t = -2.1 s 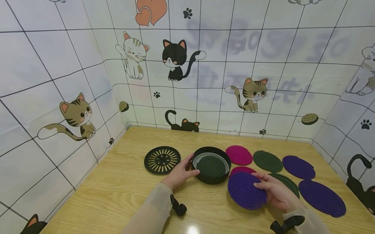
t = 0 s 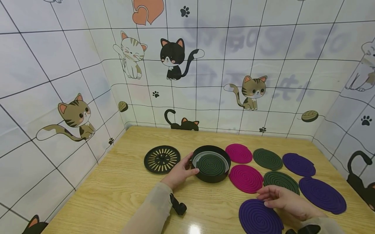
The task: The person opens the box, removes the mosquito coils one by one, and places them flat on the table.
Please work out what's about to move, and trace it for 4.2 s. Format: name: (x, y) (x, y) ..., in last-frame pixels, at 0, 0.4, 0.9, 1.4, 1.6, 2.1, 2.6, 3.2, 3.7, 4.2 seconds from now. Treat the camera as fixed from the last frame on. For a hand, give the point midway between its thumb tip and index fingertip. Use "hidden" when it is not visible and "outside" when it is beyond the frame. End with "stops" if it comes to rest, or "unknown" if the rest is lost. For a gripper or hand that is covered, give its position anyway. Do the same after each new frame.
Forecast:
right hand: (264, 199) (264, 198) (259, 185) (238, 168) (230, 159) (219, 152) (215, 155) (214, 155) (215, 154) (213, 152)

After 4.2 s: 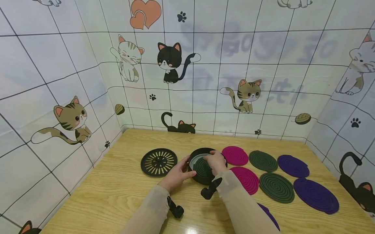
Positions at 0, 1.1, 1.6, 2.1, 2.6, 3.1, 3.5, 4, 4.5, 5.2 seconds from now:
green mosquito coil: (206, 168) (206, 168) (206, 167) (206, 166) (206, 165) (205, 164) (206, 164) (206, 164) (206, 163) (209, 159)
right hand: (210, 154) (209, 155) (210, 155) (212, 153) (213, 154) (213, 154) (212, 154) (213, 154) (212, 154) (218, 150)

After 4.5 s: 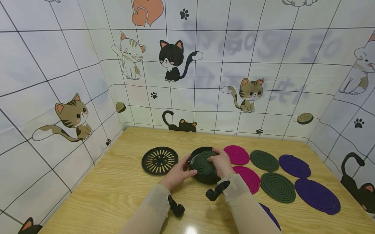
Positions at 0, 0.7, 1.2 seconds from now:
green mosquito coil: (207, 162) (210, 159) (223, 159)
right hand: (213, 154) (219, 149) (231, 151)

